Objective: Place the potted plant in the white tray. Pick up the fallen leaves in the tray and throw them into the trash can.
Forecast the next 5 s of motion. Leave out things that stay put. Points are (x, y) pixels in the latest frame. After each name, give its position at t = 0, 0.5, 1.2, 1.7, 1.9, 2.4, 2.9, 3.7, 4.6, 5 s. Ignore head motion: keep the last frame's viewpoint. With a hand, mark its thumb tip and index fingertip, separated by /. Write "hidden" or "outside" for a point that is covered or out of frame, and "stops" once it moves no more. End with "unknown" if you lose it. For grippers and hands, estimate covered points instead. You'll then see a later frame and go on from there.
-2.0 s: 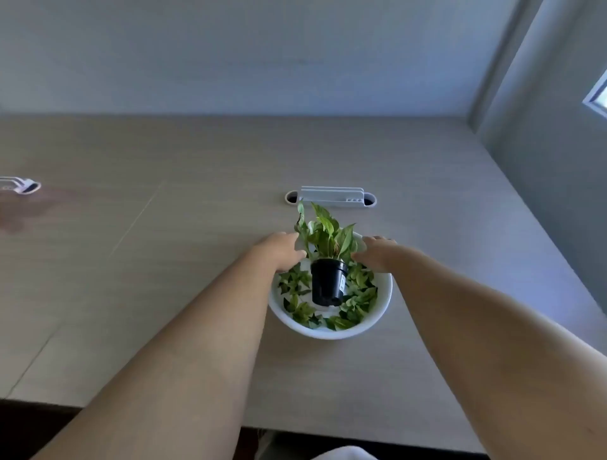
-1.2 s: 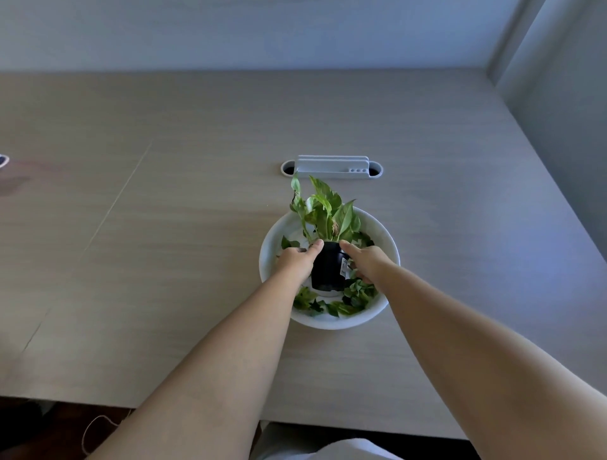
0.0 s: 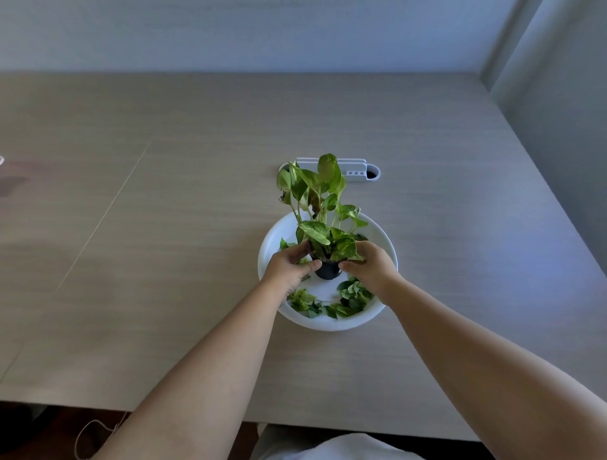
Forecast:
bunch of loose green leaves: (304, 303) (304, 303) (309, 300) (311, 293) (307, 291) (318, 285) (461, 385) outside hidden hidden
bunch of loose green leaves: (353, 297) (353, 297) (342, 295) (346, 289) (354, 289) (388, 278) (544, 424) outside hidden hidden
left hand: (321, 263)/(309, 243) (320, 273)/(312, 256) (321, 313)/(308, 261) (307, 301)/(311, 292) (291, 290)/(304, 288) (323, 292)/(320, 285) (462, 386)/(468, 379) outside outside (446, 340)/(457, 341)
right hand: (342, 262)/(348, 245) (345, 271)/(344, 252) (335, 315)/(341, 274) (352, 293)/(341, 293) (358, 284)/(348, 282) (386, 273)/(386, 266) (533, 409)/(541, 403) outside outside (512, 352)/(500, 340)

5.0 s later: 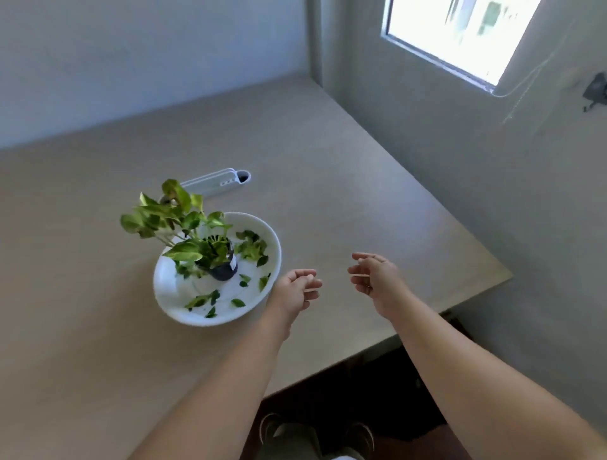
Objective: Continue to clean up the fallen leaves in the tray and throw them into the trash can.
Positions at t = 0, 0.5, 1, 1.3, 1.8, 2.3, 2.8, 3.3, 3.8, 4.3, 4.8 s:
bunch of loose green leaves: (187, 270) (187, 270) (179, 269) (181, 266) (204, 301) (212, 306) (208, 306) (213, 306) (227, 299) (345, 305) (452, 354)
bunch of loose green leaves: (252, 249) (252, 249) (255, 246) (256, 257) (259, 266) (254, 278) (238, 303) (240, 306) (262, 278) (383, 303) (485, 359)
left hand: (309, 277)/(318, 275) (192, 291)/(195, 285) (202, 291)/(204, 270) (184, 280)/(185, 276) (187, 286)/(184, 292) (213, 302)/(214, 293) (211, 308)/(192, 287) (183, 309)/(193, 304) (225, 296)/(219, 293) (347, 305)/(343, 299) (458, 346)/(456, 343)
right hand: (362, 264)/(352, 260) (255, 264)/(248, 255) (234, 284)/(238, 264) (249, 275)/(244, 280) (248, 271)/(248, 265) (244, 282)/(242, 271) (222, 304)/(240, 284) (232, 303)/(232, 302) (247, 271)/(248, 270) (376, 295)/(378, 290) (482, 350)/(489, 349)

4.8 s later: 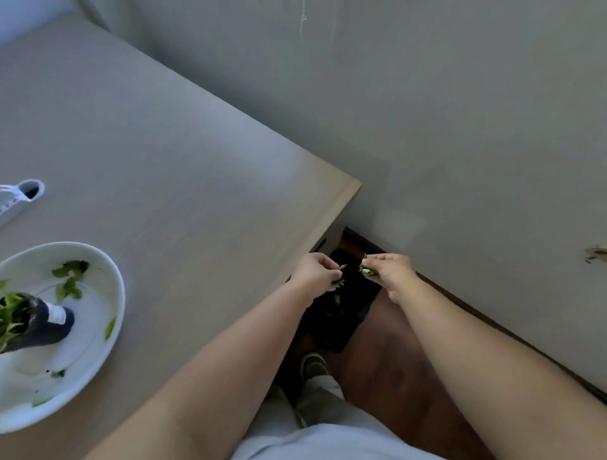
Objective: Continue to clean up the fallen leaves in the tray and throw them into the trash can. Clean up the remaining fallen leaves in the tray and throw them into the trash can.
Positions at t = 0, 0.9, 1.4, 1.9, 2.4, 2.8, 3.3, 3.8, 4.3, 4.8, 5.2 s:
round white tray: (43, 334) (43, 334) (38, 332) (8, 332) outside (6, 330) stops
small bunch of leaf scraps: (55, 377) (55, 377) (55, 377) (55, 377) (55, 377) (66, 371) (79, 363) (106, 342) (104, 322) (85, 355) (92, 353)
small bunch of leaf scraps: (70, 278) (70, 278) (70, 278) (70, 278) (70, 278) (70, 278) (70, 278) (68, 310) (93, 309) (90, 328) (84, 334)
left hand: (340, 273)/(337, 272) (266, 255)/(274, 261) (101, 357)/(118, 347) (9, 408)/(23, 405) outside outside (22, 368)/(33, 367) (52, 352)/(65, 321) (66, 345)/(79, 333) (30, 369)/(37, 361) (46, 366)/(52, 355)
right hand: (361, 265)/(364, 262) (312, 235)/(300, 231) (163, 278)/(149, 277) (104, 309)/(83, 308) (92, 347)/(77, 347) (81, 360)/(68, 361) (86, 361)/(70, 362) (70, 306)/(68, 295) (93, 306)/(96, 305) (80, 290)/(72, 299) (85, 318)/(80, 330)

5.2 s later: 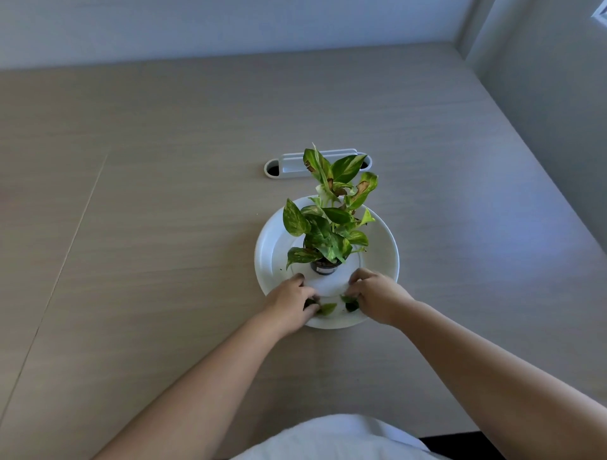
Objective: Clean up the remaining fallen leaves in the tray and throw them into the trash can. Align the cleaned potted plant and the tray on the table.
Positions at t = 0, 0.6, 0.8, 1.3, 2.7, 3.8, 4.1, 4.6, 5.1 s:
small bunch of leaf scraps: (321, 306) (319, 305) (320, 305) (321, 303) hidden (565, 439) outside hidden hidden
small bunch of leaf scraps: (349, 302) (349, 304) (350, 304) (341, 301) (351, 284) outside outside hidden hidden
left hand: (320, 304)/(319, 295) (332, 305)/(305, 285) (333, 305)/(306, 286) (333, 299)/(306, 287) (308, 305)/(311, 302) outside outside outside (427, 340)/(435, 339)
right hand: (361, 293)/(344, 294) (356, 290)/(345, 290) (363, 298)/(338, 288) (339, 297)/(352, 283) (357, 289)/(355, 286) outside outside outside (499, 345)/(489, 338)

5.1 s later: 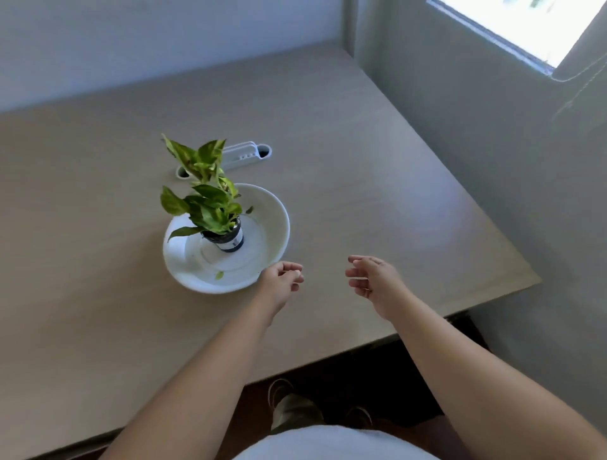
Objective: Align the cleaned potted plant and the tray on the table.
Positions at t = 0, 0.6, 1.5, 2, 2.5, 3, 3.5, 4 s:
small green leaf piece: (249, 210) (249, 210) (249, 210) (249, 210) (256, 210) (256, 212) (317, 240) (493, 329)
left hand: (296, 274)/(303, 272) (219, 284)/(207, 269) (214, 269)/(219, 260) (237, 266)/(238, 272) (223, 271)/(233, 270) (216, 256)/(213, 251) (305, 260)/(294, 252) (467, 323)/(465, 312)
right hand: (356, 265)/(348, 262) (272, 246)/(262, 246) (240, 275)/(247, 264) (265, 214)/(263, 211) (270, 216)/(271, 225) (266, 217)/(267, 221) (325, 248)/(326, 251) (483, 335)/(480, 338)

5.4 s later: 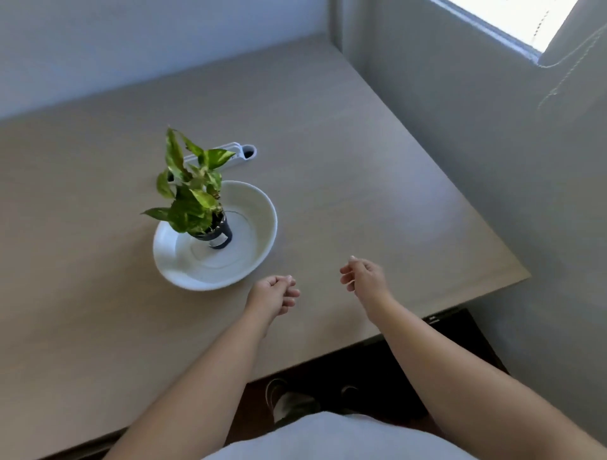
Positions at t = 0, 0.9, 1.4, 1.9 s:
potted plant in black pot: (199, 201) (165, 197) (159, 181) (135, 175)
round white tray: (215, 235) (182, 230) (174, 214) (163, 209)
left hand: (287, 279)/(293, 285) (155, 272)/(167, 276) (149, 250)/(163, 260) (146, 256)/(162, 258)
right hand: (349, 257)/(341, 272) (231, 245)/(235, 239) (222, 226)/(244, 214) (207, 217)/(205, 209)

